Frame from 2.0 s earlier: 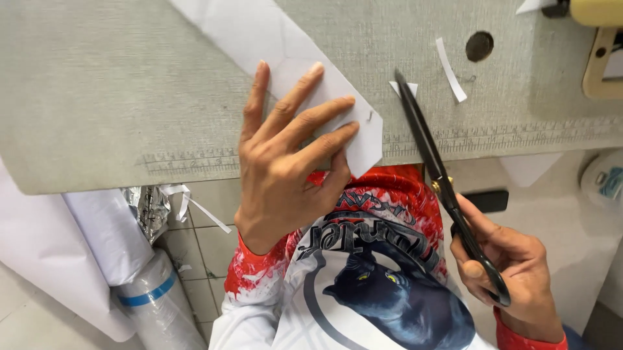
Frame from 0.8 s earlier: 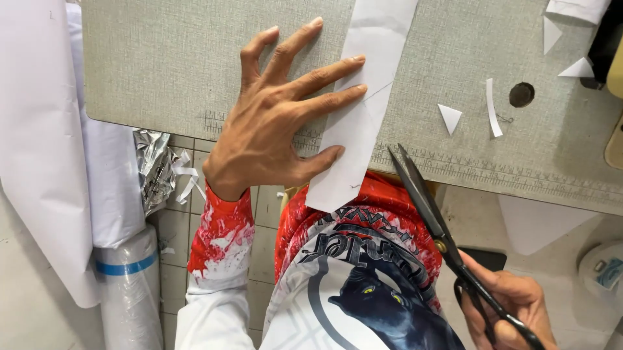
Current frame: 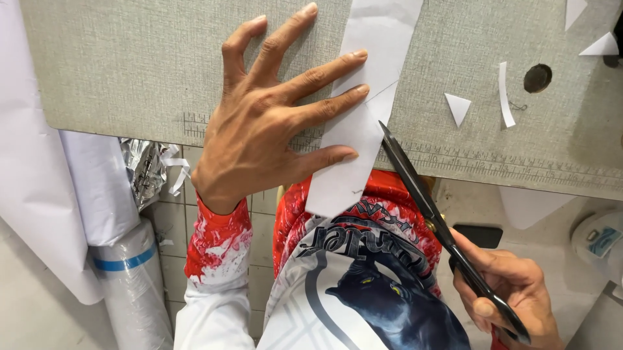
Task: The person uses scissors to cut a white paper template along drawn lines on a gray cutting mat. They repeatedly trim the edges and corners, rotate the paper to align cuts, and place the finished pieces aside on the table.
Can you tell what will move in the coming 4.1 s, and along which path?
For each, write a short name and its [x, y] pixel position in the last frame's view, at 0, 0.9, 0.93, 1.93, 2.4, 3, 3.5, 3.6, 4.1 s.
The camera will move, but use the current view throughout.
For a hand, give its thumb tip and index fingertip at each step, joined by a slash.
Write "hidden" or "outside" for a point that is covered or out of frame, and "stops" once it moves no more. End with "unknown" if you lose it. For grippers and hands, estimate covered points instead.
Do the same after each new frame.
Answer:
black tailor scissors: [436, 224] [430, 221] [430, 221] [430, 218] stops
left hand: [363, 160]/[367, 91] [366, 159]/[361, 78] stops
right hand: [477, 306]/[454, 233] [467, 306]/[451, 233] [467, 306]/[450, 233] [460, 302]/[452, 229] [457, 305]/[453, 231] [461, 299]/[454, 225] stops

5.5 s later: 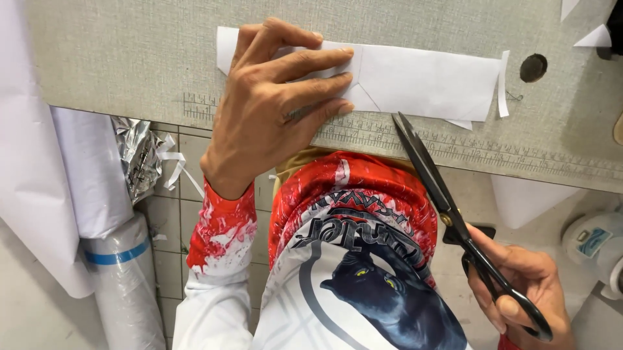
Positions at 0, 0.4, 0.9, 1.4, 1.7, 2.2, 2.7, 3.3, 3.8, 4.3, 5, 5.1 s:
black tailor scissors: [453, 219] [449, 219] [447, 215] [482, 239] [454, 221] [444, 221] [453, 225] [448, 221] [440, 215] stops
long white paper template: [360, 77] [356, 78] [352, 89] [351, 97] [350, 99] [343, 97] stops
left hand: [358, 107]/[350, 82] [360, 104]/[355, 75] [362, 121]/[354, 98] [367, 122]/[363, 87] [363, 129]/[364, 85] [354, 108]/[356, 80] [354, 108]/[357, 79] [363, 124]/[357, 88] [355, 115]/[356, 84] [355, 111]/[347, 81] [357, 120]/[345, 83] [358, 120]/[344, 83]
right hand: [502, 303]/[471, 227] [503, 302]/[468, 227] [497, 301]/[467, 227] [529, 313]/[501, 245] [491, 301]/[473, 230] [492, 304]/[463, 232] [501, 303]/[471, 233] [497, 303]/[467, 230] [472, 291]/[461, 223] [481, 288]/[461, 221] [502, 283]/[475, 226] [499, 284]/[469, 226]

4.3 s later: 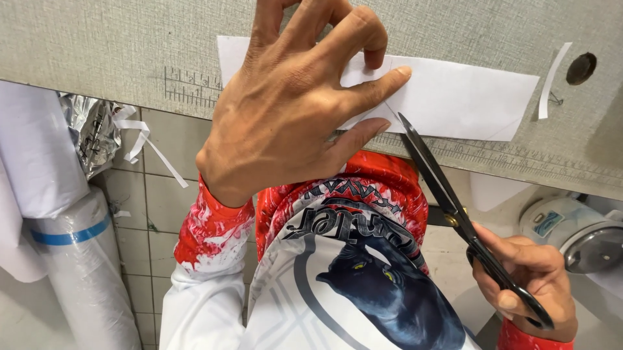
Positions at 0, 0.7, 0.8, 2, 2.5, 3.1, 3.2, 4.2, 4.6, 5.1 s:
black tailor scissors: [457, 217] [458, 219] [458, 219] [455, 220] [472, 237] [465, 236] [463, 232] [457, 219] stops
left hand: [394, 108]/[395, 71] [391, 118]/[391, 74] [393, 118]/[390, 73] [389, 122]/[399, 77] [388, 129]/[399, 74] [401, 115]/[385, 88] [401, 119]/[389, 86] [388, 132]/[394, 82] [384, 133]/[396, 81] [385, 133]/[399, 84]
right hand: [499, 299]/[477, 226] [518, 292]/[492, 233] [516, 295]/[486, 231] [516, 286]/[472, 227] [519, 311]/[495, 245] [512, 317]/[489, 247] [507, 314]/[484, 243] [496, 298]/[478, 227] [512, 294]/[478, 230] [512, 292]/[477, 233]

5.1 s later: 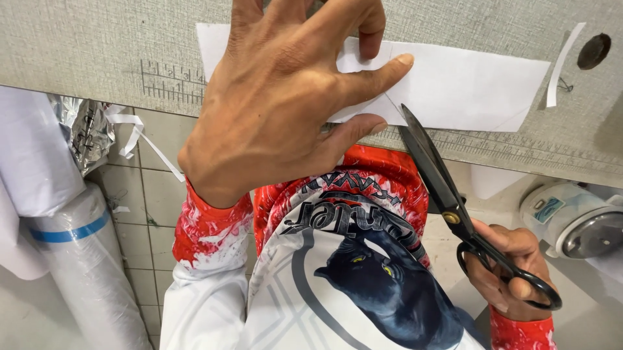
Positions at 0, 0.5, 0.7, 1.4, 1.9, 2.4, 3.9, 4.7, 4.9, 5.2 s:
left hand: [383, 124]/[398, 72] [404, 133]/[400, 70] [401, 122]/[403, 70] [403, 118]/[401, 72] [399, 117]/[398, 70] [394, 118]/[397, 68] [399, 119]/[393, 67] [393, 123]/[395, 67] [392, 123]/[396, 66] [384, 122]/[397, 67]
right hand: [515, 287]/[479, 226] [502, 291]/[476, 227] [497, 294]/[471, 227] [497, 297]/[473, 228] [490, 299]/[471, 225] [484, 293]/[473, 222] [496, 295]/[474, 225] [489, 295]/[474, 223] stops

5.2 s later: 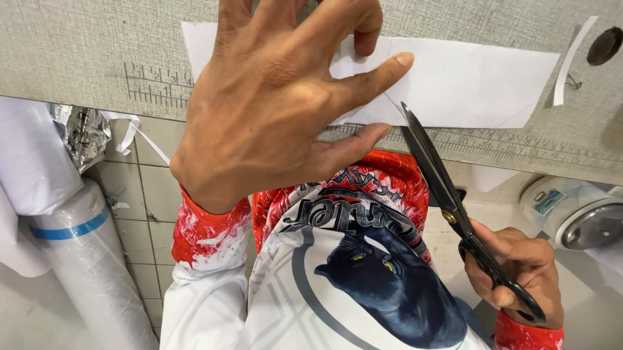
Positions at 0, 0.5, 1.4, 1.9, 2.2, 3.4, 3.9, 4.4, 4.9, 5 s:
black tailor scissors: [455, 215] [459, 215] [465, 211] [467, 211] [468, 208] [469, 201] [468, 196] [472, 203] [488, 190] [483, 186]
long white paper template: [376, 80] [373, 80] [372, 80] [373, 81] [372, 81] [374, 82] [374, 80] [382, 57] [400, 52] [400, 52]
triangular white paper offcut: hidden hidden hidden hidden hidden hidden hidden [386, 131] [412, 145] [401, 136]
left hand: [383, 123]/[398, 66] [383, 123]/[394, 68] [377, 117]/[393, 66] [376, 117]/[394, 66] [376, 118]/[391, 69] [379, 121]/[387, 67] [378, 120]/[386, 65] [410, 135]/[391, 21] [408, 135]/[407, 118] [409, 162]/[408, 152]
right hand: [494, 294]/[478, 224] [497, 297]/[480, 223] [498, 296]/[489, 220] [501, 298]/[492, 220] [511, 295]/[492, 216] [514, 292]/[496, 208] [506, 288]/[497, 205] [504, 286]/[498, 207] [497, 263]/[503, 197] [489, 255]/[498, 190]

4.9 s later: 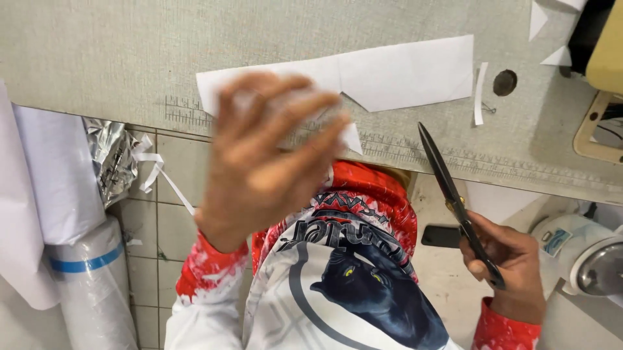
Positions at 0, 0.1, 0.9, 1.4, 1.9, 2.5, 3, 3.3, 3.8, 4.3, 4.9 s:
black tailor scissors: [456, 203] [451, 200] [472, 227] [470, 212] [467, 227] [440, 200] stops
long white paper template: [338, 78] [338, 78] [342, 120] [339, 171] [376, 153] [371, 139] [369, 138] [366, 137] stops
left hand: [350, 133]/[344, 118] [359, 157]/[355, 148] [347, 142]/[350, 98] [342, 172]/[346, 136] [370, 163]/[376, 124] [362, 160]/[377, 118] stops
right hand: [468, 269]/[471, 211] [461, 262]/[466, 205] [501, 298]/[488, 230] [494, 284]/[489, 219] [505, 304]/[480, 231] [471, 270]/[457, 208] [464, 274]/[455, 207] stops

